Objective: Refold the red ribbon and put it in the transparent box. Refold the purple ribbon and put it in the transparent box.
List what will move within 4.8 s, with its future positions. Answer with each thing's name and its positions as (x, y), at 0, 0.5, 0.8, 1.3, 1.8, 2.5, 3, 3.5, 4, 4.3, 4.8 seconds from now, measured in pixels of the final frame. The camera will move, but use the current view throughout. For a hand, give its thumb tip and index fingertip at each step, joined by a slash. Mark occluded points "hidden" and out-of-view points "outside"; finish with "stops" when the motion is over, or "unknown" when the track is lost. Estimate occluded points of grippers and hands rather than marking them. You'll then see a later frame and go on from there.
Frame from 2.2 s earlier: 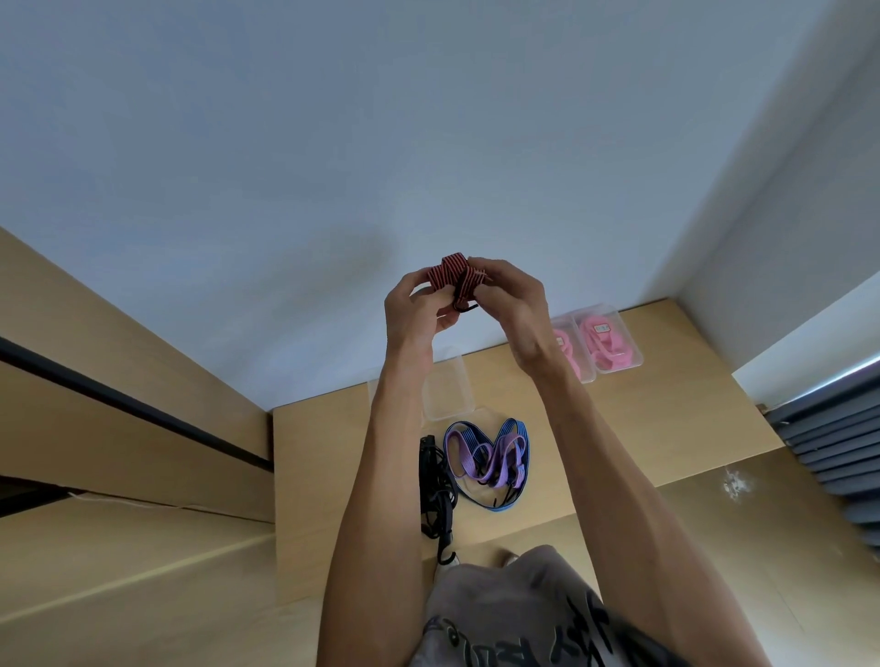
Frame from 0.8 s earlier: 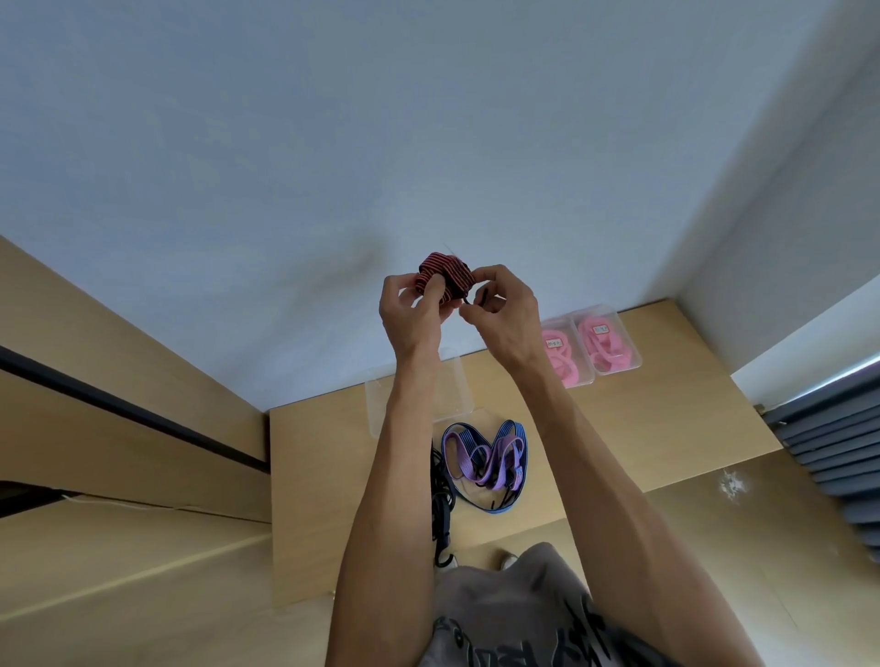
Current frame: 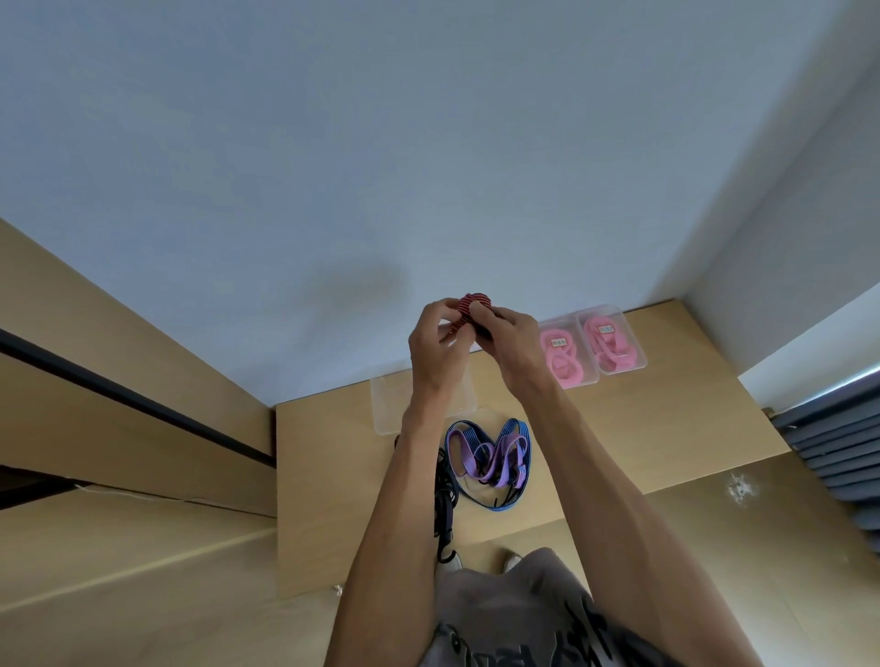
red striped ribbon: (472, 309) (461, 326) (449, 347) (439, 371) (441, 365) (441, 365) (442, 373) stops
purple striped ribbon: (494, 461) (494, 461) (494, 461) (494, 461) (494, 461) (494, 461) (494, 461) (478, 472) (478, 412) (483, 372) (500, 354)
left hand: (465, 328)/(462, 320) (476, 340)/(458, 333) (444, 367)/(445, 353) (439, 381)/(429, 369) (434, 374)/(434, 369) (434, 381)/(433, 372) (446, 421)/(451, 422) (449, 435)/(459, 436) (464, 360)/(462, 355) (484, 331)/(482, 324) (490, 398)/(497, 389)
right hand: (473, 309)/(464, 318) (476, 332)/(474, 341) (453, 346)/(448, 350) (440, 362)/(451, 362) (443, 359)/(448, 369) (450, 363)/(447, 361) (492, 423)/(488, 411) (493, 445)/(496, 443) (487, 397)/(467, 390) (468, 390)/(476, 382) (499, 333)/(500, 341)

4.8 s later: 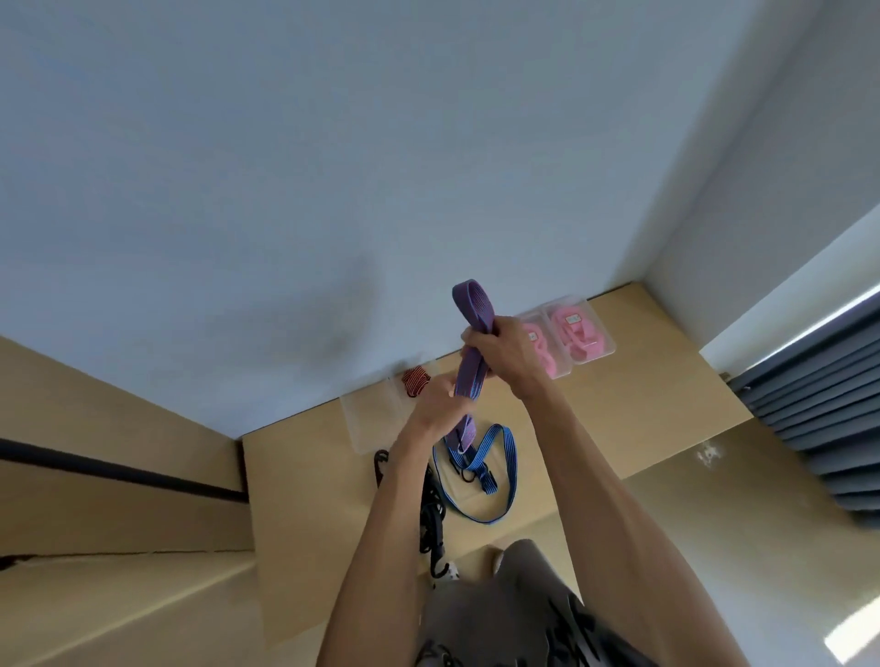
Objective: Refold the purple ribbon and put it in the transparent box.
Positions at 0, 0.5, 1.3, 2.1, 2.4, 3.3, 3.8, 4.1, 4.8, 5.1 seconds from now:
purple striped ribbon: (473, 360) (479, 385) (468, 408) (463, 439) (458, 433) (448, 421) (447, 380) (444, 396) (451, 388) (449, 403)
left hand: (468, 408)/(474, 399) (459, 396)/(466, 386) (459, 415)/(456, 403) (461, 426)/(461, 421) (447, 432)/(449, 432) (425, 395)/(430, 408) (430, 330)/(434, 331) (426, 315)/(431, 317) (418, 310)/(418, 312) (451, 329)/(435, 324)
right hand: (470, 340)/(472, 348) (506, 350)/(475, 370) (472, 411)/(467, 398) (464, 408)/(481, 395) (459, 396)/(467, 383) (485, 393)/(487, 387) (430, 387)/(433, 366) (441, 322)/(437, 293) (439, 326)/(440, 313) (459, 303)/(441, 287)

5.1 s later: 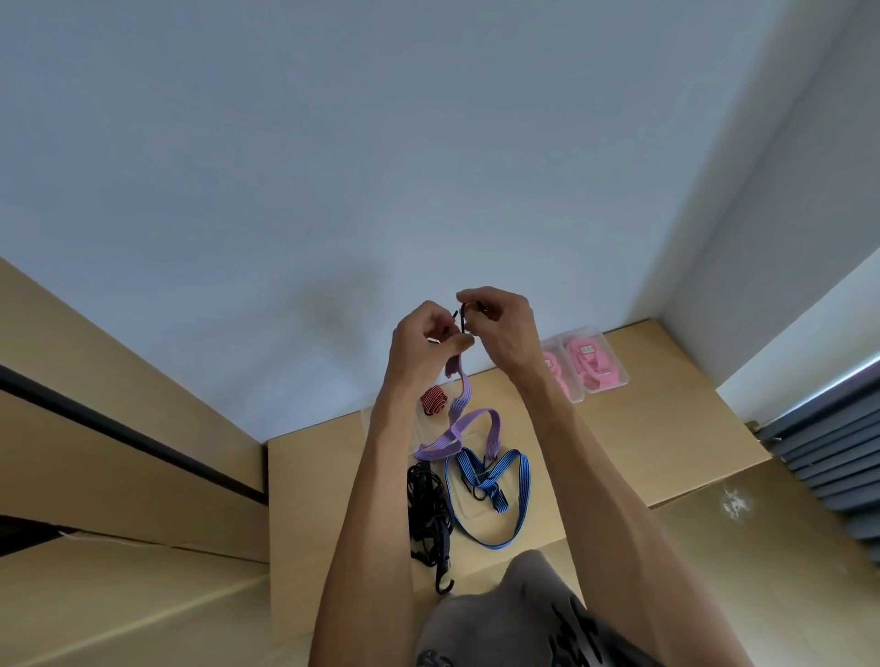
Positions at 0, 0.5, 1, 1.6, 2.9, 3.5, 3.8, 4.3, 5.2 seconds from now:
purple striped ribbon: (461, 406) (458, 403) (481, 422) (494, 384) (465, 388) (455, 351) (466, 310) (453, 251) (432, 148)
left hand: (466, 338)/(453, 333) (430, 312)/(429, 313) (412, 327)/(430, 317) (431, 324)/(443, 325) (410, 342)/(420, 329) (415, 283)/(420, 267) (452, 249)/(473, 255) (451, 268)/(463, 271) (400, 25)/(421, 44)
right hand: (475, 315)/(460, 301) (436, 342)/(434, 340) (462, 345)/(449, 304) (478, 330)/(462, 331) (446, 319)/(446, 338) (445, 280)/(450, 288) (454, 226)/(456, 228) (467, 155)/(470, 148) (439, 52)/(439, 27)

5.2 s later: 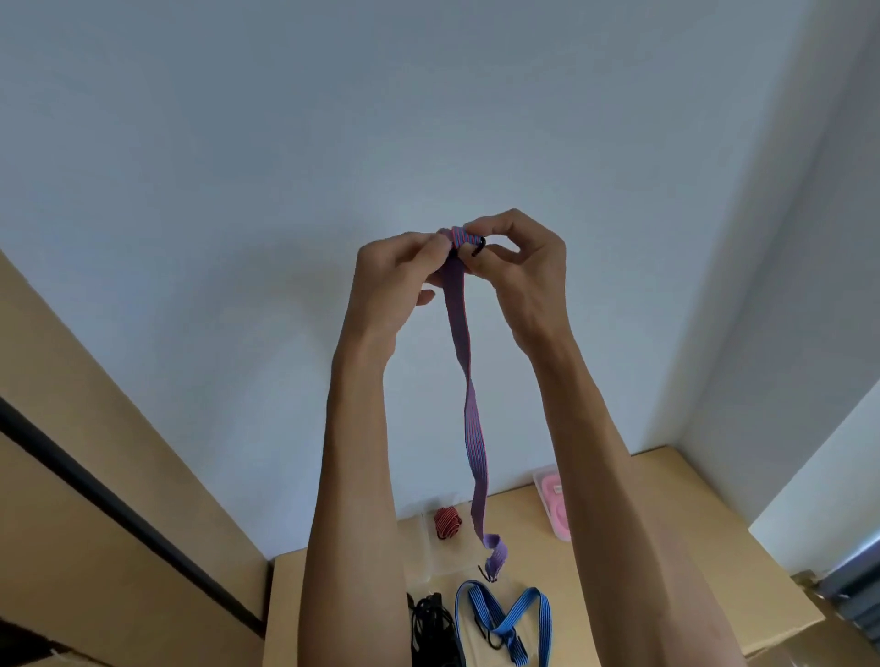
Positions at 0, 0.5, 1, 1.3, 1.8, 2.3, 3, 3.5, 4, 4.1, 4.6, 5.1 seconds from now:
purple striped ribbon: (458, 316) (448, 363) (460, 394) (458, 394) (474, 403) (467, 399) (469, 406) (476, 398) (481, 405) (477, 407) (469, 394) (461, 411)
left hand: (439, 243)/(452, 253) (443, 330)/(436, 317) (450, 361)/(444, 340) (455, 373)/(452, 350) (461, 366)/(468, 361) (473, 386)/(457, 366) (463, 393)/(452, 372) (473, 409)/(480, 412) (461, 380)/(482, 394) (462, 388)/(475, 389) (460, 394)/(459, 384) (463, 420)/(445, 392)
right hand: (465, 257)/(465, 244) (469, 330)/(466, 308) (479, 364)/(464, 351) (474, 353)/(473, 338) (476, 370)/(470, 362) (481, 369)/(477, 359) (491, 381)/(487, 365) (499, 381)/(495, 368) (494, 396)/(494, 382) (493, 406)/(490, 388) (486, 390)/(476, 378) (475, 404)/(484, 384)

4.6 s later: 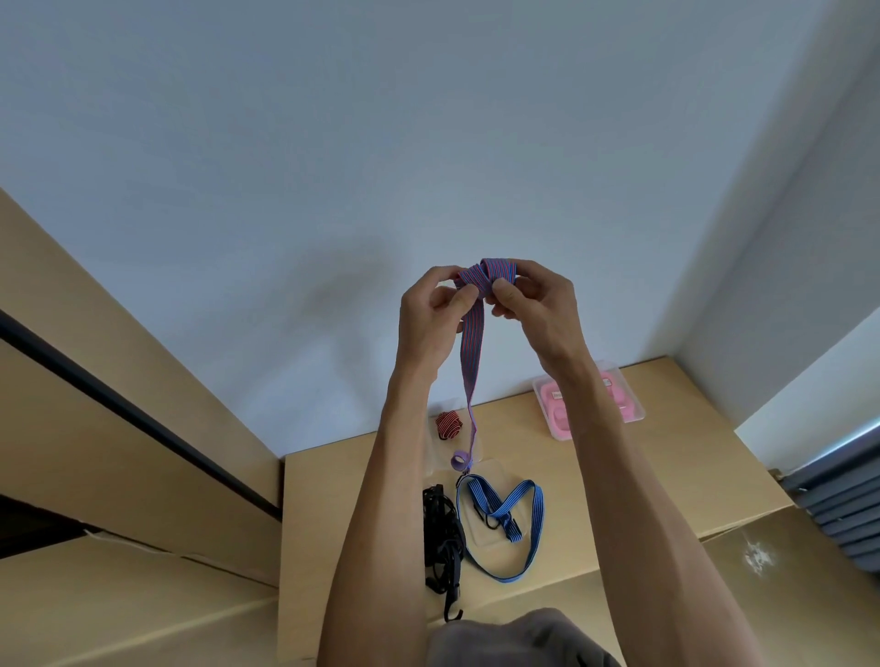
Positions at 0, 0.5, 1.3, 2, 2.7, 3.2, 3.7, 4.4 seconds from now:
purple striped ribbon: (480, 289) (470, 309) (467, 301) (470, 288) (467, 287) (473, 288) (474, 293) (464, 294)
left hand: (471, 289)/(470, 278) (472, 318)/(453, 289) (462, 294)/(468, 292) (474, 318)/(482, 294) (455, 288)/(458, 272) (461, 285)/(466, 262) (468, 304)/(460, 287) (456, 317)/(449, 287)
right hand: (499, 283)/(489, 271) (486, 301)/(494, 282) (487, 293)/(482, 300) (483, 293)/(495, 266) (478, 301)/(471, 279) (492, 307)/(484, 284) (495, 287)/(481, 286) (488, 295)/(472, 317)

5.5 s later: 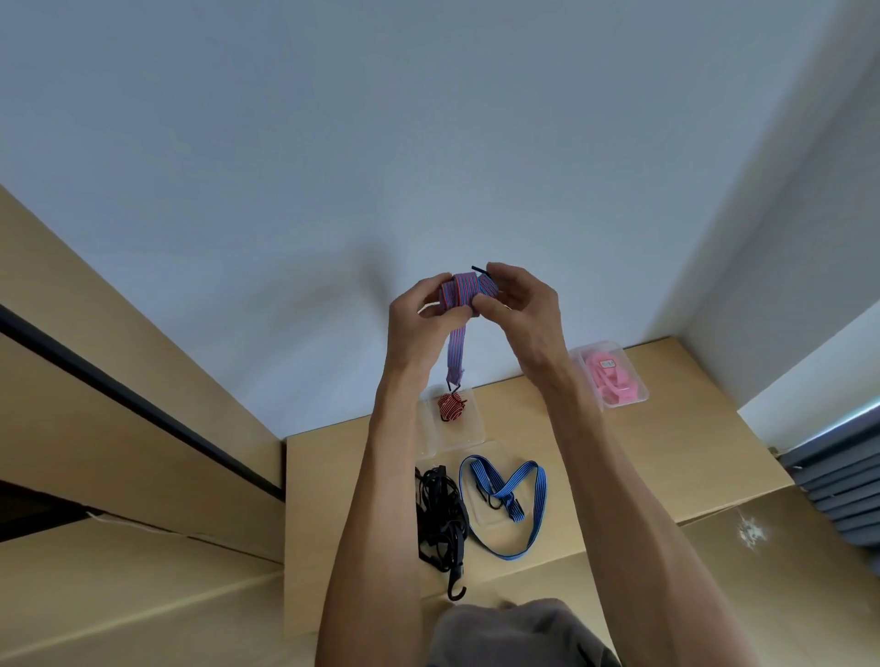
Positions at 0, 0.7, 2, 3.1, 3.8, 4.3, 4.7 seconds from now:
left hand: (469, 308)/(456, 280) (461, 283)/(453, 272) (466, 303)/(455, 283) (459, 305)/(460, 294) (479, 327)/(479, 285) (477, 314)/(478, 277) (474, 307)/(459, 277)
right hand: (479, 300)/(488, 272) (481, 302)/(486, 273) (493, 270)/(472, 280) (475, 303)/(471, 287) (493, 285)/(484, 263) (505, 293)/(480, 290) (482, 299)/(468, 307)

